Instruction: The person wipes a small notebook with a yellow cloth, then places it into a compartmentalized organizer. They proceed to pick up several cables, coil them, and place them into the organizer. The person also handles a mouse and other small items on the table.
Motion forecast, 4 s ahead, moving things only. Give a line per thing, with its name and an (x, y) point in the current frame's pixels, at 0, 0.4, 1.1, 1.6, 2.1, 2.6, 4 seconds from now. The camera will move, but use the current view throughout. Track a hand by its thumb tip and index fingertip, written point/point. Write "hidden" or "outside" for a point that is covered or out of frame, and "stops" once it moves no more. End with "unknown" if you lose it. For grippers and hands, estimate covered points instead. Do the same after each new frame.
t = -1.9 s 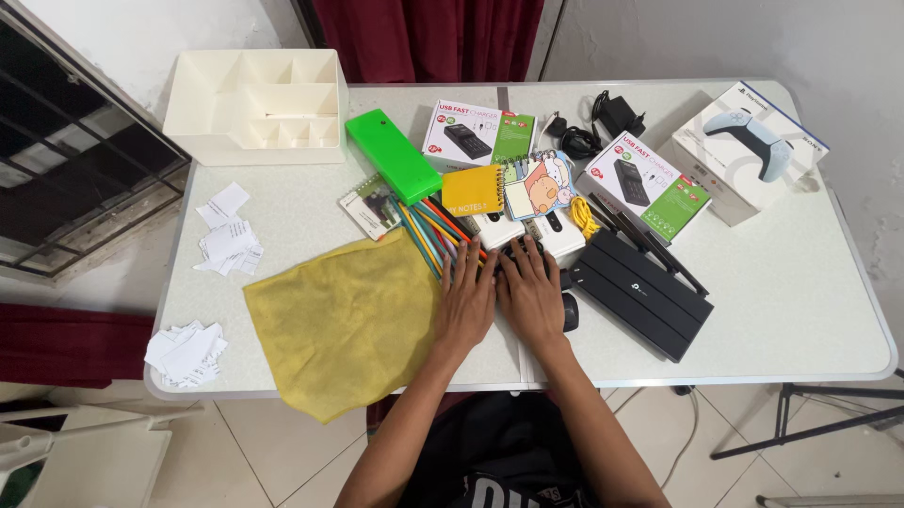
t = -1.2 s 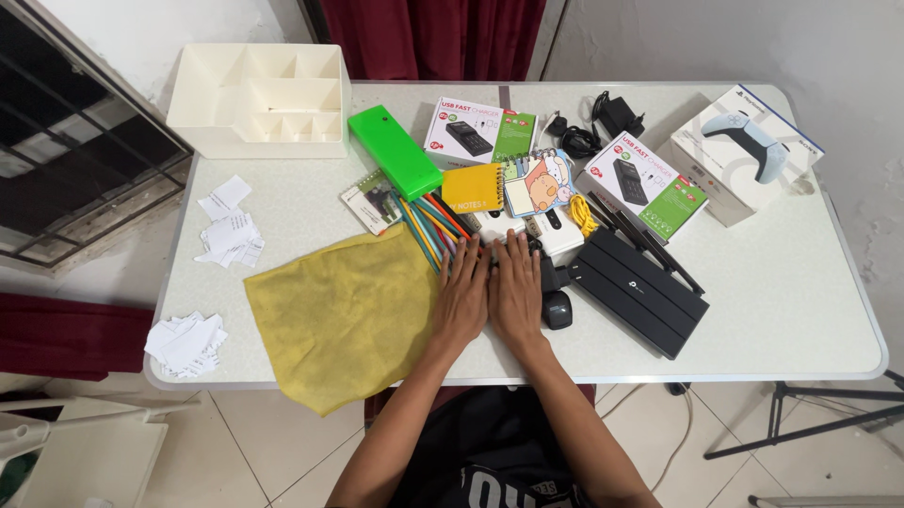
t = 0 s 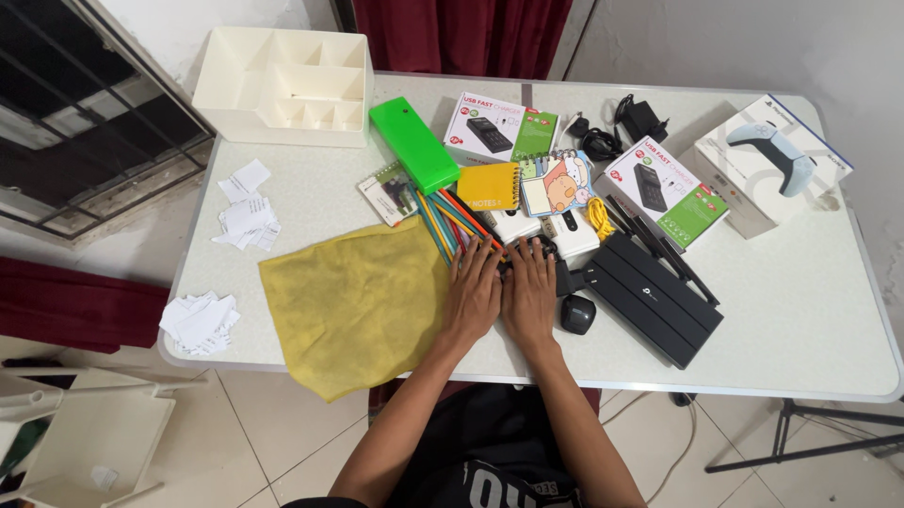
small green-and-white spiral notebook: (390, 195) (390, 195) (390, 195) (390, 195) (390, 195) (390, 195) (362, 192)
left hand: (495, 275)/(497, 248) (491, 272)/(493, 253) (531, 251)/(531, 229) (537, 228)/(536, 195) (508, 215)/(509, 183) (401, 207)/(380, 175) (377, 224)/(329, 191)
right hand: (510, 272)/(512, 245) (520, 275)/(511, 250) (547, 270)/(541, 244) (549, 229)/(569, 196) (518, 214)/(529, 181) (422, 224)/(416, 187) (385, 260)/(386, 228)

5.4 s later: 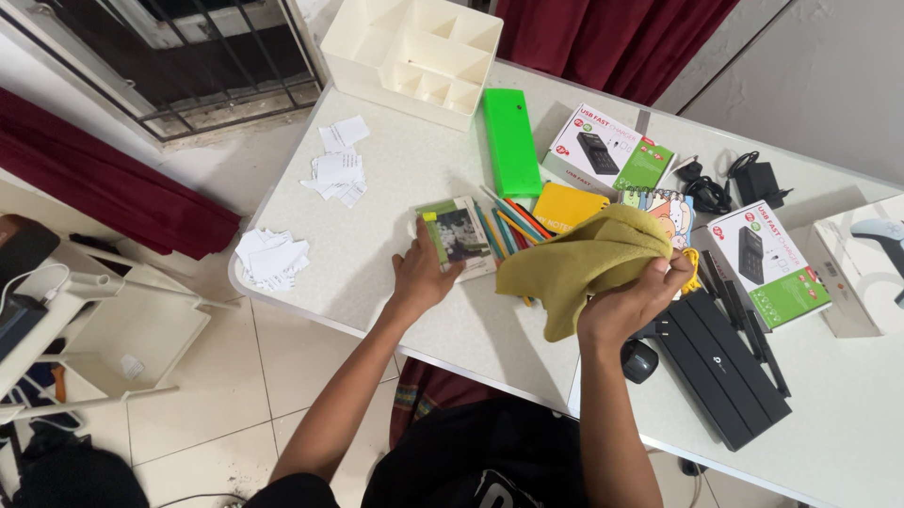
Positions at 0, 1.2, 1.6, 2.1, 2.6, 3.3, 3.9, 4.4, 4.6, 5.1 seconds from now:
yellow cloth: (590, 262) (530, 268) (526, 266) (529, 273) (528, 267) (537, 282) (529, 268) (543, 296) (544, 307) (532, 285)
small green-and-white spiral notebook: (458, 237) (456, 263) (447, 258) (462, 244) (454, 252) (463, 249) (450, 250) (464, 250) (466, 254) (458, 249)
left hand: (462, 268)/(417, 216) (462, 294)/(439, 247) (453, 288)/(438, 249) (455, 286)/(441, 249) (455, 285)/(441, 250) (455, 286)/(443, 247) (455, 285)/(443, 246) (453, 288)/(442, 246) stops
right hand: (666, 262)/(660, 253) (479, 280)/(482, 257) (458, 279)/(462, 251) (465, 287)/(467, 265) (464, 274)/(460, 238) (469, 292)/(464, 261) (464, 266)/(459, 230) (469, 300)/(465, 265) (472, 312)/(464, 275) (459, 277)/(459, 242)

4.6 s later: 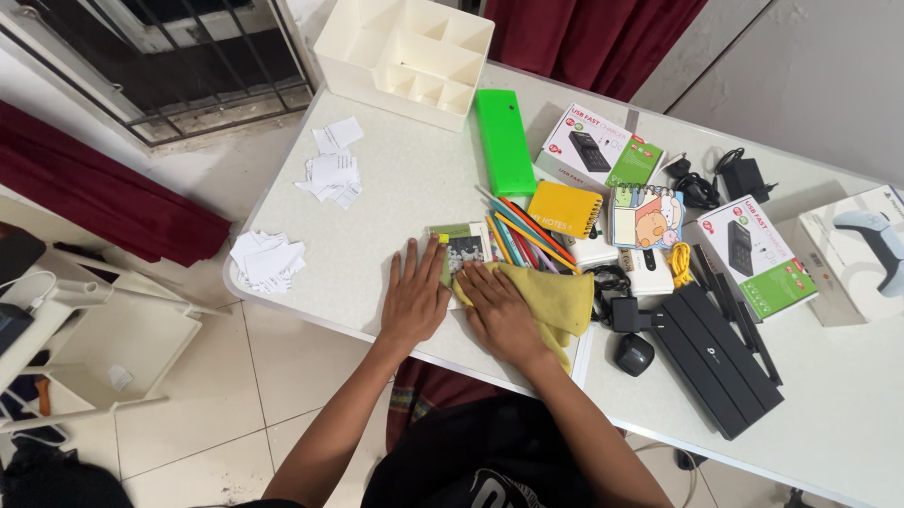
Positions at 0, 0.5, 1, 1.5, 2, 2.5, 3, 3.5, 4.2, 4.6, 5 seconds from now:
yellow cloth: (540, 302) (528, 280) (529, 273) (533, 292) (531, 289) (519, 265) (525, 272) (536, 297) (542, 296) (531, 274) (525, 270)
right hand: (469, 308)/(461, 272) (456, 274)/(455, 240) (455, 276)/(449, 240) (465, 318)/(453, 291) (457, 294)/(449, 258) (447, 259)/(444, 223) (451, 279)/(441, 240) (464, 311)/(452, 281) (468, 279)/(468, 247) (460, 254)/(466, 222) (454, 258)/(451, 224)

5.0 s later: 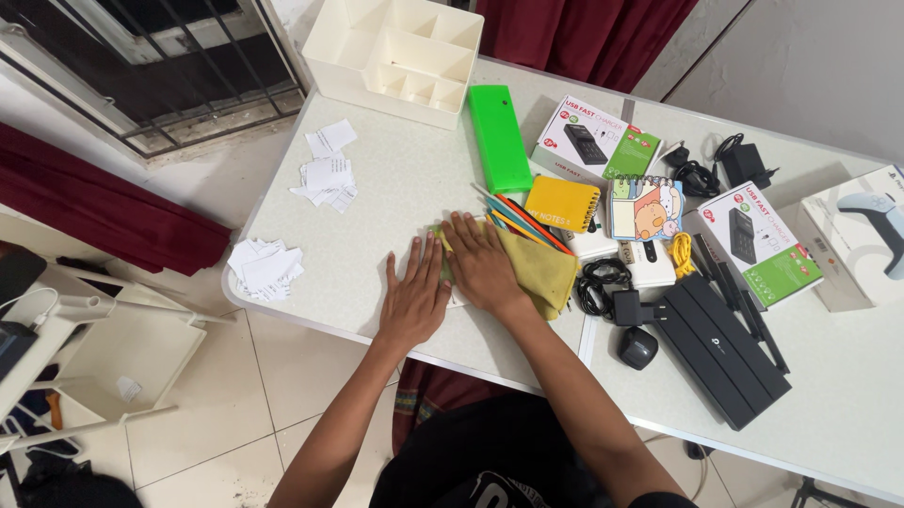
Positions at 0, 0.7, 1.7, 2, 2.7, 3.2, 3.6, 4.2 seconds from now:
yellow cloth: (523, 265) (525, 277) (543, 304) (536, 296) (526, 285) (529, 296) (541, 312) (543, 313)
small green-and-white spiral notebook: (446, 261) (457, 244) (463, 254) (455, 257) (458, 247) (466, 246) (467, 255) (463, 259)
right hand: (451, 256)/(447, 221) (455, 283)/(445, 252) (477, 297)/(469, 266) (466, 270)/(474, 238) (449, 276)/(442, 236) (450, 297)/(442, 261) (470, 320)/(457, 283) (470, 288)/(468, 254)

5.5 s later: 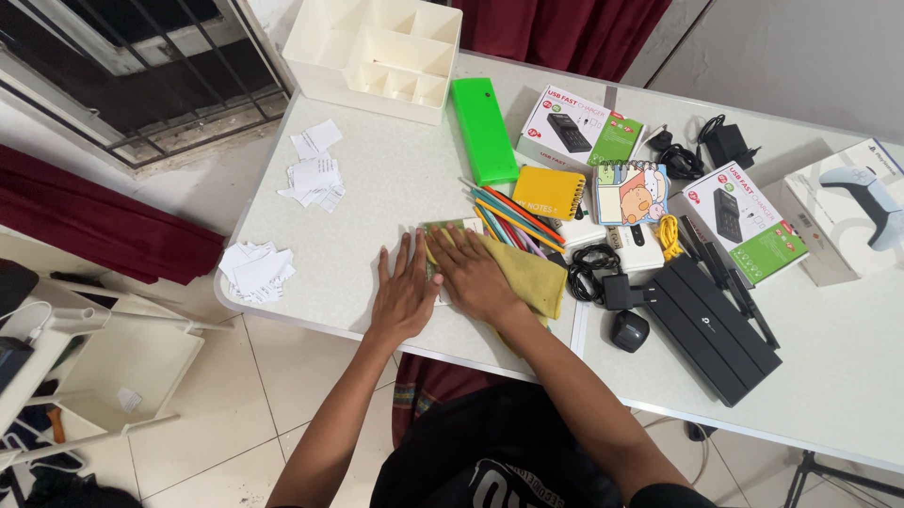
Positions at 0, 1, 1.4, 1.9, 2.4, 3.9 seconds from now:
yellow cloth: (516, 279) (537, 308) (525, 298) (518, 285) (520, 288) (530, 302)
right hand: (438, 274)/(430, 236) (467, 306)/(453, 272) (457, 273)/(453, 239) (449, 263)/(442, 228) (444, 286)/(437, 258) (457, 282)/(451, 250)

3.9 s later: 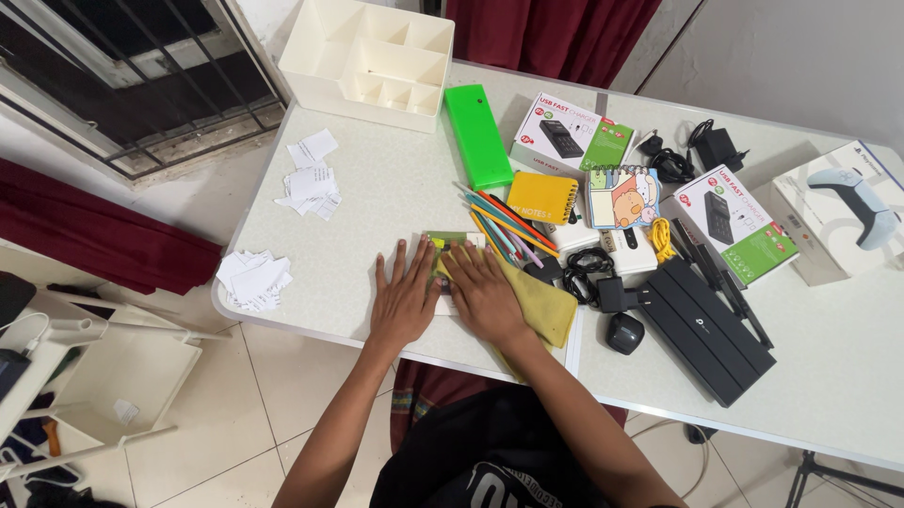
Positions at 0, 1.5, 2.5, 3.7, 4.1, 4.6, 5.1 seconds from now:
yellow cloth: (525, 303) (538, 316) (537, 317) (531, 306) (507, 304) (509, 304) (501, 285)
small green-and-white spiral notebook: (446, 264) (451, 278) (439, 261) (426, 260) (420, 258) (426, 255) (420, 270)
left hand: (439, 280)/(428, 243) (427, 273)/(419, 246) (442, 279)/(465, 255) (420, 297)/(422, 280) (418, 297)/(419, 285) (423, 296)/(412, 273) (432, 301)/(423, 276)
right hand: (452, 285)/(446, 253) (469, 292)/(462, 264) (481, 286)/(474, 257) (468, 280)/(468, 253) (436, 292)/(436, 269) (440, 297)/(435, 268) (435, 262)/(442, 233)

